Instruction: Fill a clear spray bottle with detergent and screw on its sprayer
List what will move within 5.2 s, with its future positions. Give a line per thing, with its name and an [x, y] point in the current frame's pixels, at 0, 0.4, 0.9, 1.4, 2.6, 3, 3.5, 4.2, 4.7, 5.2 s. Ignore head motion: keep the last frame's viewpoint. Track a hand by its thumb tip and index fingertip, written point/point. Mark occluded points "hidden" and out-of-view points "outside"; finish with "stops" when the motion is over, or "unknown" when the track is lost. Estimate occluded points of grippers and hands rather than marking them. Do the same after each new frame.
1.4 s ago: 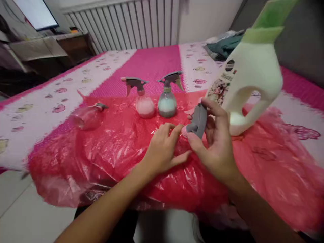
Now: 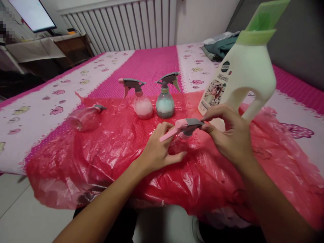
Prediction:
clear pink spray bottle body: [178, 144] [178, 144] [177, 146] [176, 142] [170, 141] [166, 139] [163, 143] [169, 139] [173, 141] [174, 144]
grey and pink trigger sprayer head: [186, 126] [184, 125] [184, 128] [192, 127] [175, 119] [171, 116] [165, 125] [174, 112] [182, 114] [185, 117]
left hand: [187, 153]/[184, 128] [186, 153]/[183, 126] [185, 151]/[183, 130] [186, 151]/[181, 128] [181, 148]/[176, 128] [178, 141]/[168, 126] [178, 147]/[162, 126] [178, 141]/[166, 121] [181, 149]/[173, 126] [182, 151]/[177, 126]
right hand: [197, 121]/[204, 121] [196, 120]/[202, 124] [195, 119]/[197, 121] [185, 134]/[179, 115] unknown

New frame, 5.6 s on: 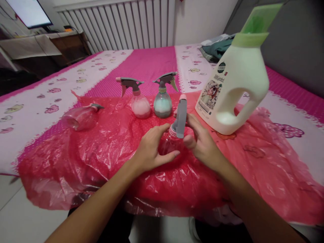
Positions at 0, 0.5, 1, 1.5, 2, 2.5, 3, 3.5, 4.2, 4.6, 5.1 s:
grey and pink trigger sprayer head: [181, 118] [182, 120] [180, 125] [180, 122] [183, 129] [173, 116] [164, 115] [180, 121] [183, 119] [187, 119] [180, 113]
left hand: [179, 152]/[174, 126] [181, 157]/[178, 130] [183, 159]/[180, 130] [182, 156]/[178, 126] [183, 158]/[183, 129] [178, 149]/[172, 121] [174, 146]/[166, 116] [179, 151]/[173, 117] [178, 154]/[166, 113] [181, 157]/[176, 121] [179, 151]/[177, 120]
right hand: [181, 140]/[171, 116] [188, 135]/[171, 136] [196, 123]/[168, 122] [201, 118]/[185, 117] [198, 123]/[193, 123] [192, 119]/[189, 110] [174, 138]/[176, 105] [175, 134]/[178, 107] [193, 124]/[181, 117] [193, 116]/[202, 119] [186, 126]/[181, 112]

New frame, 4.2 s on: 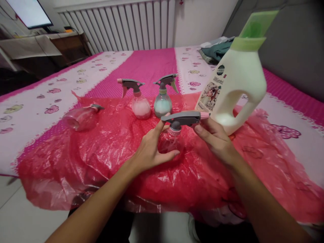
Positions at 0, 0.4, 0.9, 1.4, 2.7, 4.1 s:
clear pink spray bottle body: [170, 142] [174, 144] [172, 143] [173, 143] [175, 142] [178, 143]
grey and pink trigger sprayer head: [183, 119] [187, 120] [181, 114] [183, 114] [182, 118] [190, 125]
left hand: [179, 154]/[166, 114] [182, 157]/[177, 122] [180, 152]/[177, 121] [182, 153]/[181, 122] [181, 153]/[180, 125] [183, 152]/[186, 124]
right hand: [193, 125]/[182, 118] [193, 117]/[202, 120] [186, 126]/[182, 113] [178, 130]/[180, 117] [194, 115]/[194, 118] [195, 114]/[190, 113]

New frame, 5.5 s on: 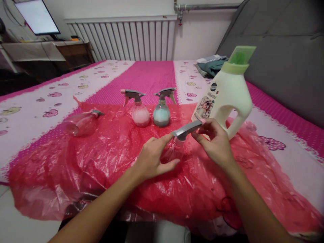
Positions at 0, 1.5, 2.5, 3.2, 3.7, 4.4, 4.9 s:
clear pink spray bottle body: [173, 151] [176, 158] [175, 160] [172, 148] [172, 150] [171, 150] [173, 156]
grey and pink trigger sprayer head: [187, 130] [192, 141] [195, 140] [189, 129] [188, 128] [183, 126] [190, 135]
left hand: [177, 158]/[175, 132] [184, 169]/[187, 142] [187, 166]/[185, 136] [179, 155]/[175, 131] [178, 157]/[176, 133] [178, 158]/[174, 134] [183, 167]/[182, 142]
right hand: [191, 134]/[197, 126] [192, 146]/[174, 148] [174, 141]/[193, 117] [187, 143]/[191, 121] [190, 133]/[196, 132] [174, 149]/[172, 129] [175, 140]/[171, 134]

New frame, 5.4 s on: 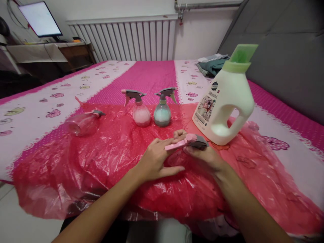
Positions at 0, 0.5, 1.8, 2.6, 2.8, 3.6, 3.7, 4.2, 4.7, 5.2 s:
clear pink spray bottle body: [176, 158] [173, 153] [171, 146] [175, 153] [174, 152] [171, 148] [173, 152] stops
grey and pink trigger sprayer head: [193, 141] [185, 132] [185, 125] [191, 131] [188, 129] [179, 123] [184, 127] [183, 127] [180, 130] [183, 129]
left hand: [185, 170]/[186, 141] [180, 160]/[178, 135] [177, 152]/[171, 129] [182, 162]/[181, 135] [181, 161]/[179, 135] [178, 156]/[173, 135] [179, 157]/[174, 137] [179, 159]/[172, 134] [180, 169]/[164, 123] [182, 163]/[163, 131]
right hand: [183, 148]/[176, 143] [173, 147]/[173, 128] [184, 142]/[185, 131] [185, 131]/[187, 129] [178, 136]/[177, 131] [173, 141]/[173, 133] [170, 141]/[174, 133] [172, 138]/[178, 135] [168, 143]/[173, 135] [172, 140]/[181, 127]

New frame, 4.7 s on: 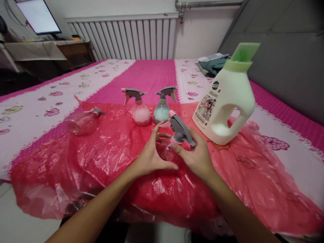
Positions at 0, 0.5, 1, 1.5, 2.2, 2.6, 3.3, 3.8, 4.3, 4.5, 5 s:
clear pink spray bottle body: [170, 151] [172, 151] [171, 148] [172, 150] [168, 149] [164, 148] [163, 154] stops
grey and pink trigger sprayer head: [180, 129] [183, 129] [189, 132] [191, 133] [187, 130] [166, 123] [158, 131] stops
left hand: [180, 168]/[164, 122] [182, 163]/[163, 130] [175, 153]/[179, 144] [183, 161]/[173, 134] [179, 165]/[172, 131] [163, 142]/[159, 125] [163, 141]/[157, 135] [156, 143]/[163, 137] [164, 145]/[158, 134] [161, 146]/[163, 134] [160, 144]/[164, 138]
right hand: [168, 143]/[173, 134] [172, 139]/[182, 126] [176, 138]/[185, 124] [175, 137]/[188, 121] [172, 137]/[180, 127] [162, 157]/[165, 131] [159, 163]/[158, 136] stops

